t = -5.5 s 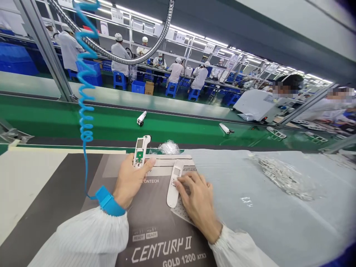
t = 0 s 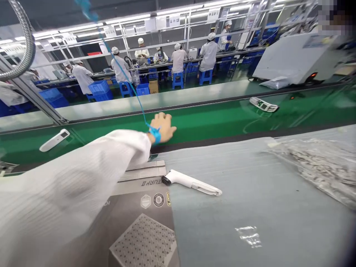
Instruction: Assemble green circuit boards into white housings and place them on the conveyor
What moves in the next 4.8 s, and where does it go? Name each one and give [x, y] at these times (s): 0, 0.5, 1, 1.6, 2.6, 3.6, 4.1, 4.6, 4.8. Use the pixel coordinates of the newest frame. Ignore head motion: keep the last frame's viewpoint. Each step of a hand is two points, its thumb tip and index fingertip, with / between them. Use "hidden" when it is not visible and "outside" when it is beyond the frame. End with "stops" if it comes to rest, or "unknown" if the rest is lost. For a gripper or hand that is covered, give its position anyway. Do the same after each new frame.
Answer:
white housing with green circuit board: hidden [158, 121] [131, 142] [67, 192] [60, 181] [64, 166] [74, 182] [99, 197] [91, 190]
stack of white housing covers: hidden [273, 161] [229, 178] stops
white housing cover: hidden hidden hidden hidden [166, 180] [75, 186] [79, 187] [102, 201] [93, 194]
left hand: [177, 130]/[173, 123] [157, 129]/[152, 122] unknown

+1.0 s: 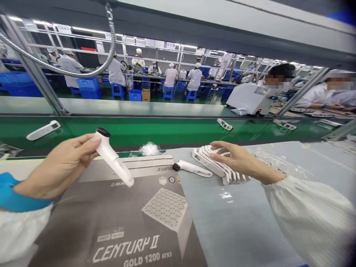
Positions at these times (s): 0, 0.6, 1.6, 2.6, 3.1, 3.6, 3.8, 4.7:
white housing with green circuit board: [153, 137] [119, 165] [105, 159] [108, 148] [124, 158] [142, 171] [136, 165] [104, 149]
white housing cover: hidden hidden [187, 161] [123, 161] [125, 162] [142, 174] [136, 168] [105, 147]
right hand: [209, 155]/[209, 146] [130, 160]/[129, 160] [178, 144]/[179, 148] [131, 155]/[134, 156] [129, 160]/[131, 154] [151, 149]/[144, 160] [147, 147]/[140, 157] [140, 153]/[138, 155]

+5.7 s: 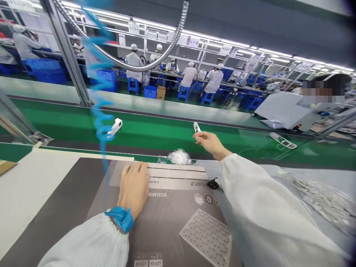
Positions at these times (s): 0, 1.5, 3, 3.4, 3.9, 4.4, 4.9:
white housing with green circuit board: [197, 129] [153, 168] [159, 173] [141, 162] [164, 174] [185, 188] [164, 186]
white housing cover: hidden hidden [207, 198] [173, 186] [164, 183] [184, 196] [164, 192]
left hand: [147, 173]/[149, 167] [152, 168]/[155, 168] [163, 169]/[158, 166] [148, 161]/[143, 163] [162, 177]/[163, 167] [183, 201]/[171, 188] [172, 180]/[170, 165]
right hand: [195, 138]/[194, 137] [171, 162]/[169, 163] [204, 182]/[199, 180] [168, 177]/[167, 166] [173, 170]/[169, 160] [189, 161]/[185, 173] [172, 166]/[160, 168]

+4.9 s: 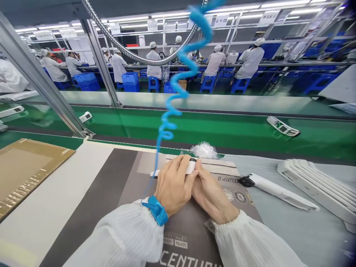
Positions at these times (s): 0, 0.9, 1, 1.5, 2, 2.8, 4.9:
white housing with green circuit board: [186, 166] [140, 124] [69, 118] stops
white housing with green circuit board: [277, 191] [277, 191] [277, 191] [263, 186] [180, 163] [168, 153] [182, 158]
white housing cover: [186, 168] [140, 122] [69, 117] stops
left hand: [195, 171]/[193, 157] [147, 139]/[147, 133] [158, 150]/[159, 146] [168, 162]/[172, 161] [188, 175]/[189, 167] [167, 158]/[170, 154] [184, 167]/[183, 158]
right hand: [195, 156]/[183, 159] [188, 160]/[186, 159] [186, 161]/[185, 161] [252, 182]/[240, 169] [191, 155]/[190, 158] [202, 150]/[201, 152] [185, 162]/[186, 164]

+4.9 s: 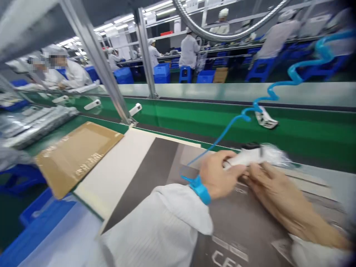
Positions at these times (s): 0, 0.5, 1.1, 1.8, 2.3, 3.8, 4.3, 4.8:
white housing with green circuit board: [245, 157] [249, 162] [256, 169] [204, 135] [141, 111] stops
white housing with green circuit board: [266, 117] [266, 117] [266, 117] [266, 117] [266, 117] [253, 165] [225, 143] [233, 147]
white housing cover: [246, 163] [251, 167] [258, 171] [202, 134] [141, 110] stops

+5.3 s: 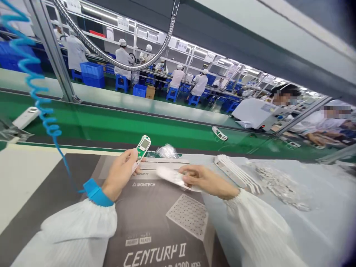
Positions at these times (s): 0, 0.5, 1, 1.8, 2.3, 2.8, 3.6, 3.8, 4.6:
white housing with green circuit board: [141, 151] [155, 167] [156, 162] [169, 165] [154, 168] [167, 163] [112, 128] stops
white housing cover: [175, 178] [157, 173] [158, 166] [169, 169] [153, 169] [167, 165] [111, 127] stops
left hand: [141, 150]/[143, 155] [149, 173]/[152, 164] [152, 170]/[149, 161] [165, 177]/[155, 170] [163, 169]/[161, 158] [158, 171]/[158, 165] [129, 149]/[125, 144] [140, 166]/[140, 156] [137, 162]/[137, 155]
right hand: [182, 175]/[178, 173] [160, 178]/[159, 166] [162, 166]/[158, 157] [177, 154]/[171, 158] [161, 157]/[154, 161] [174, 153]/[171, 154] [165, 156]/[164, 154] [162, 158]/[162, 155] [171, 145]/[170, 143]

